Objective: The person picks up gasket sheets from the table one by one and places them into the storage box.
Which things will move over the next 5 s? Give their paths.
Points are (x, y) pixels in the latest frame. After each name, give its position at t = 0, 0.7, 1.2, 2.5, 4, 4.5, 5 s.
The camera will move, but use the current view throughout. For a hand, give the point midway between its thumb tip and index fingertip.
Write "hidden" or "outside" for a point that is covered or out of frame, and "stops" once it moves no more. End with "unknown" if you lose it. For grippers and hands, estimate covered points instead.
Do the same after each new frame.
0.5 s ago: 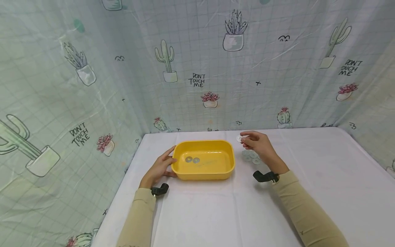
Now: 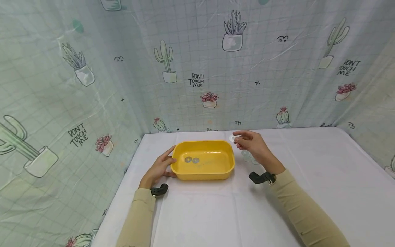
silver metal washer: (233, 139) (220, 140) (211, 141) (201, 150) (203, 159) stops
right hand: (234, 137) (220, 139) (212, 140) (201, 147) (202, 156) (201, 152) (211, 137)

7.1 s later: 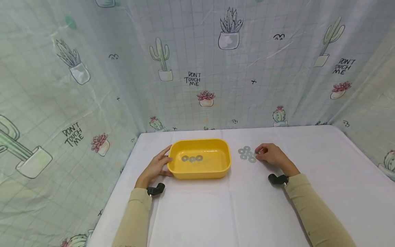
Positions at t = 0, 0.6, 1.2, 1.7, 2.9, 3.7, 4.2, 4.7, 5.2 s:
silver metal washer: (257, 154) (257, 155) (256, 155) (257, 155) (252, 146) (245, 142) (238, 142) (230, 143) (220, 140)
right hand: (255, 155) (255, 156) (255, 156) (256, 154) (253, 145) (244, 141) (238, 142) (229, 142) (220, 139)

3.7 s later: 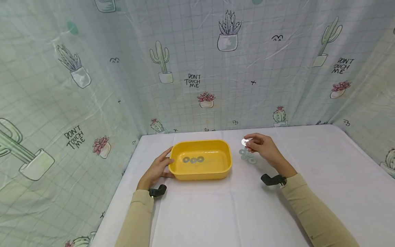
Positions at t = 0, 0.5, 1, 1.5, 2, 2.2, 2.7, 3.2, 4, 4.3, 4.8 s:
silver metal washer: (245, 142) (238, 143) (230, 144) (220, 141) (216, 139) (214, 138) (207, 140) (205, 143) (206, 154) (206, 157) (207, 160)
right hand: (245, 141) (238, 142) (230, 143) (220, 140) (215, 138) (213, 137) (206, 139) (203, 141) (203, 153) stops

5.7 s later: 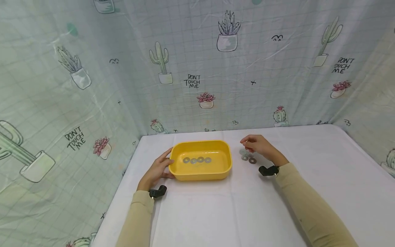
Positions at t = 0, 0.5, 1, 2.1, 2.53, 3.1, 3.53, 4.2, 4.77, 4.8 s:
silver metal washer: hidden (248, 149) (248, 149) (248, 149) (249, 149) (249, 148) (250, 147) (251, 146) (246, 141) (245, 141)
right hand: (241, 143) (249, 147) (247, 149) (247, 150) (248, 148) (248, 146) (251, 144) (251, 143) (246, 140) (246, 139)

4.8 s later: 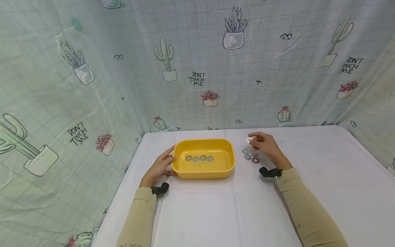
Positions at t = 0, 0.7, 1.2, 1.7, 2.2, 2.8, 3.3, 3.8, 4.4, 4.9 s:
silver metal washer: (249, 140) (235, 141) (227, 145) (222, 147) (213, 150) (197, 154) (189, 156) (185, 158) (186, 163) (187, 164)
right hand: (249, 139) (235, 139) (227, 143) (222, 146) (213, 150) (197, 153) (188, 155) (185, 157) (185, 162) (186, 163)

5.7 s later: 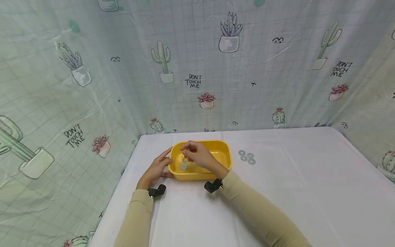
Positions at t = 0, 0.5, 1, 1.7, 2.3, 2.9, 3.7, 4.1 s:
silver metal washer: (252, 161) (252, 161) (252, 161) (252, 161) (252, 161) (251, 160) (252, 158) (247, 152)
right hand: (181, 151) (216, 143) (239, 145) (250, 157) (251, 163) (251, 162) (249, 157) (246, 152)

